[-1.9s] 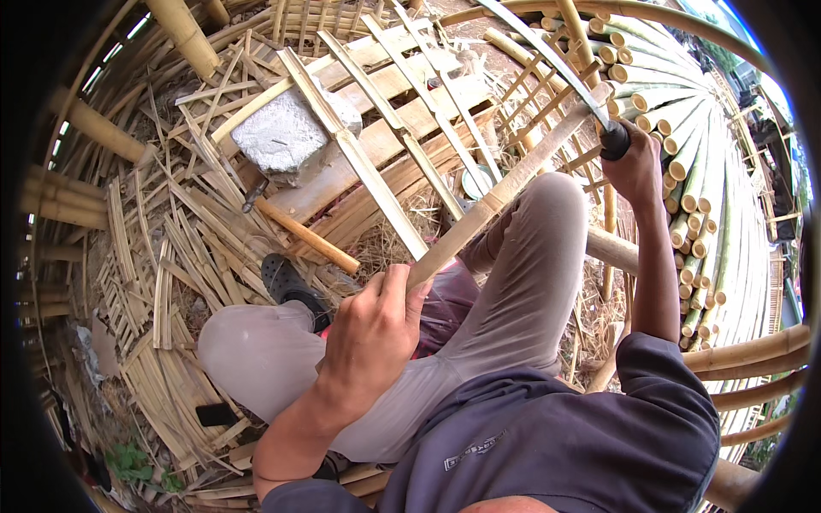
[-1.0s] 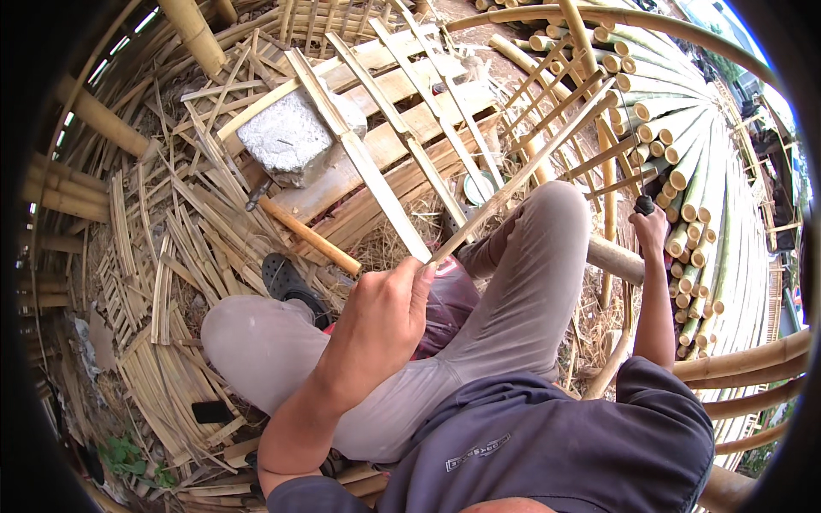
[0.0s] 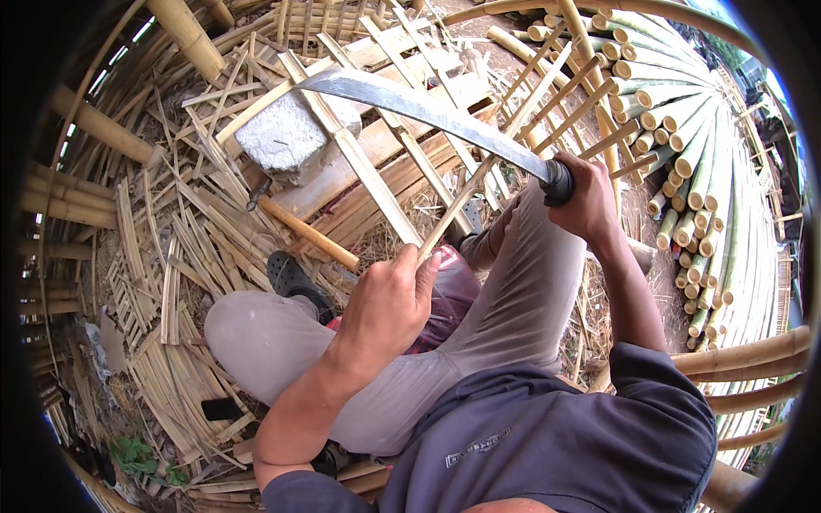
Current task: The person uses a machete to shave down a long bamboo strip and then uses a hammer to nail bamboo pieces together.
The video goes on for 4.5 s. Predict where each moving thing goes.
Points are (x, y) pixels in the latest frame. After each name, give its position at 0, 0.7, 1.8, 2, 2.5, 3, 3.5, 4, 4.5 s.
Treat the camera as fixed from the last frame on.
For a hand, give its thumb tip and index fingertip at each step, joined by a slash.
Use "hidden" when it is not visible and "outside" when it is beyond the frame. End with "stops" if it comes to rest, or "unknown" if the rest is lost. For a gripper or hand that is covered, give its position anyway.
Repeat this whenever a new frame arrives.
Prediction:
machete with black handle: (449, 119) (476, 98) (608, 72) (655, 93) (520, 80) (376, 106) (387, 110) (408, 118) (395, 131)
long bamboo strip: (491, 159) (495, 161) (531, 212) (469, 153) (480, 142) (465, 123) (469, 105) (482, 150) (484, 133)
left hand: (429, 256)/(413, 276) (413, 275)/(401, 280) (426, 303)/(416, 318) (397, 282)/(392, 302) (416, 251)/(414, 263) (414, 245)/(402, 265) (405, 247)/(392, 271) (415, 268)/(405, 280) (412, 267)/(400, 283)
right hand: (554, 195)/(551, 175) (564, 183)/(562, 165) (650, 146)/(650, 136) (664, 165)/(667, 162) (557, 172)/(568, 161) (514, 194)/(507, 163) (518, 157)/(519, 132) (529, 194)/(527, 174) (530, 185)/(524, 159)

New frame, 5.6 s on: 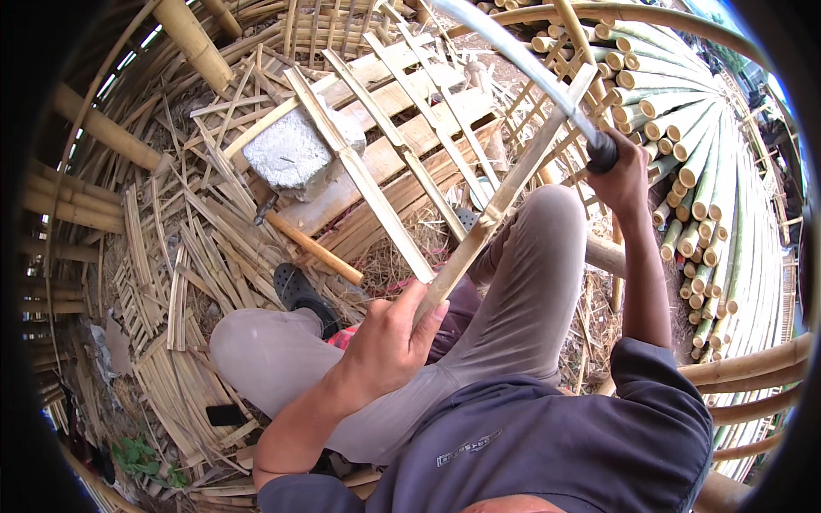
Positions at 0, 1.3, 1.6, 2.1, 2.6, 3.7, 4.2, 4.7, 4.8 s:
machete with black handle: (532, 67) (589, 78) (573, 87) (615, 85) (591, 86) (493, 103) (478, 107) (437, 104) (391, 123)
long bamboo strip: (513, 183) (497, 162) (491, 161) (493, 175) (490, 169) (459, 180) (446, 174) (421, 161) (422, 168)
left hand: (449, 295)/(430, 305) (432, 287)/(420, 303) (423, 286)/(414, 305) (419, 302)/(398, 306) (415, 292)/(401, 305) (411, 275)/(400, 298) (407, 268)/(398, 289) (390, 261)/(370, 275) (394, 263)/(376, 276)
right hand: (592, 159)/(592, 139) (577, 183)/(585, 164) (580, 209)/(569, 178) (624, 204)/(607, 180) (598, 209)/(580, 181) (543, 233)/(524, 220) (521, 252)/(505, 233) (478, 223)/(489, 201) (466, 230)/(474, 203)

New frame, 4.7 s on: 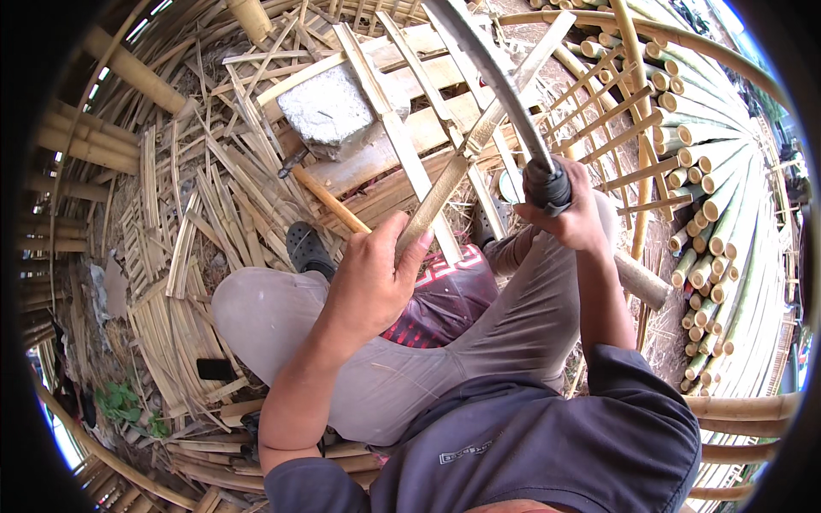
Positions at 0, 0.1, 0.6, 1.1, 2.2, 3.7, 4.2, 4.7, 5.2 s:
machete with black handle: (500, 83) (449, 93) (396, 114) (392, 114) (398, 111) (676, 80) (618, 96) (500, 76) (644, 85)
long bamboo strip: (478, 137) (478, 145) (480, 141) (497, 135) (511, 139) (549, 201) (553, 175) (552, 161) (555, 205)
left hand: (429, 235)/(404, 246) (433, 237)/(409, 247) (435, 248)/(408, 255) (447, 253)/(421, 259) (448, 265)/(424, 271) (465, 299)/(447, 293) (486, 264)/(455, 273) (480, 263)/(454, 263) (478, 289)/(454, 294)
right hand: (521, 211)/(535, 192) (508, 217)/(520, 190) (508, 214)/(510, 195) (528, 194)/(529, 168) (534, 220)/(539, 189) (676, 151)/(682, 152) (622, 190)/(630, 184) (595, 194)/(599, 172) (648, 170)/(652, 158)

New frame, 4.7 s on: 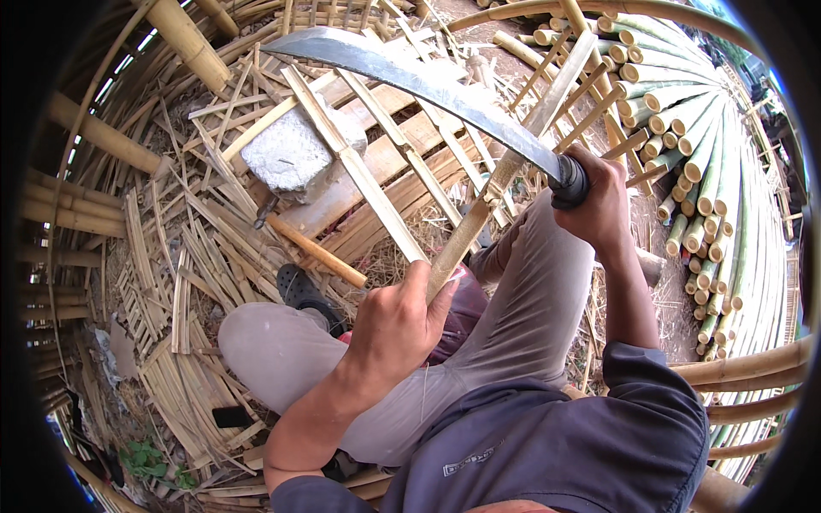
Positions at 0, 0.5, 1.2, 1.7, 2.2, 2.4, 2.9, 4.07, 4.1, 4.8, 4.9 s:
machete with black handle: (443, 92) (595, 65) (579, 77) (641, 78) (570, 88) (567, 90) (488, 96) (654, 53) (659, 50) (500, 107) (496, 111)
long bamboo strip: (507, 169) (518, 213) (486, 163) (512, 168) (489, 159) (489, 160) (491, 163) (469, 187) (469, 188) (442, 171) (421, 159)
left hand: (451, 285)/(426, 290) (454, 311)/(432, 318) (431, 275)/(418, 296) (430, 286)/(415, 303) (416, 289)/(397, 293) (416, 295)/(395, 296) (430, 284)/(405, 293) (401, 284)/(387, 276) (400, 283)/(386, 278) (382, 279)/(366, 274) (376, 277)/(359, 276)
right hand: (560, 191)/(561, 168) (616, 151)/(618, 138) (586, 171)/(596, 166) (615, 173)/(614, 150) (591, 220)/(574, 194) (595, 220)/(575, 198) (562, 260)/(543, 232) (611, 128)/(624, 123) (619, 127)/(630, 117) (549, 215)/(563, 199) (544, 225)/(557, 206)

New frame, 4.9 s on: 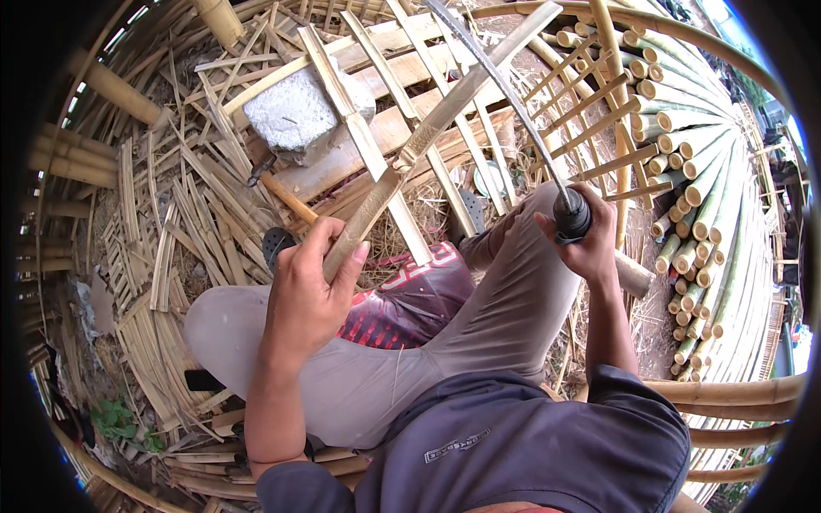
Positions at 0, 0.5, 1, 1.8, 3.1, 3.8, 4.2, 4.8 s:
machete with black handle: (511, 96) (331, 129) (327, 168) (384, 120) (662, 228) (558, 77) (394, 154) (182, 240)
long bamboo strip: (430, 131) (442, 135) (449, 142) (495, 127) (474, 163) (399, 119) (163, 217) (124, 285)
left hand: (368, 246)/(350, 244) (389, 247)/(376, 257) (398, 265)/(387, 274) (412, 271)/(400, 277) (418, 246)/(413, 254) (374, 219)/(363, 213) (193, 251)/(199, 250) (144, 309)/(163, 299)
right hand: (544, 217)/(559, 200) (479, 213)/(477, 177) (493, 218)/(493, 179) (534, 189)/(531, 160) (653, 251)/(660, 252) (543, 207)/(562, 198) (445, 279)/(462, 265) (254, 294)/(262, 273)

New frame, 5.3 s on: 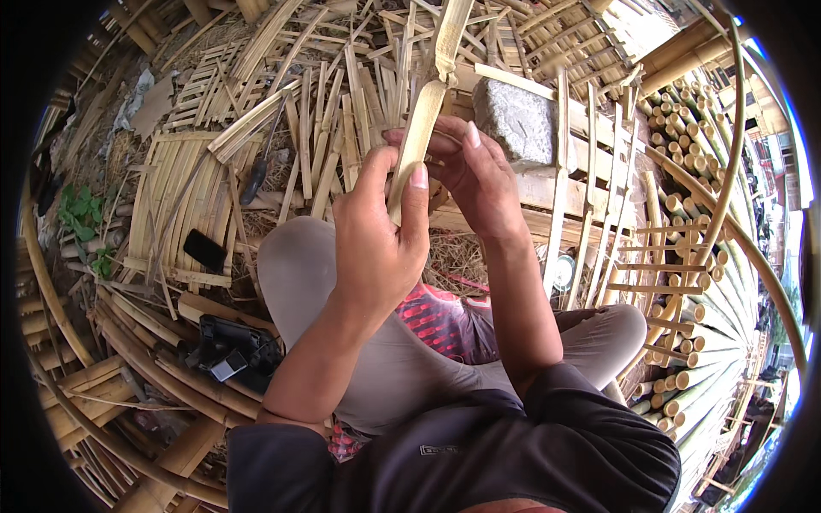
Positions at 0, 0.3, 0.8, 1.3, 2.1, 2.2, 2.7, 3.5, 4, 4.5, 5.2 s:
long bamboo strip: (434, 90) (533, 143) (464, 184) (431, 74) (497, 40) (494, 40) (566, 98) (575, 115) (563, 109) (556, 107) (554, 107)
hammer with wooden handle: (473, 195) (473, 195) (473, 195) (467, 189) (540, 293) (526, 303) (588, 210) (562, 210) (582, 187) (607, 191) (555, 194)
left hand: (419, 172)/(414, 169) (433, 169)/(423, 142) outside/(446, 32) unknown
right hand: (462, 125)/(419, 120) (498, 171)/(490, 157) (463, 252)/(470, 232) (461, 205)/(472, 200) (541, 322)/(529, 318) (529, 332)/(516, 322) (585, 263)/(588, 247) (573, 261)/(582, 244) (577, 245)/(589, 223) (589, 242)/(601, 225) (561, 245)/(572, 229)

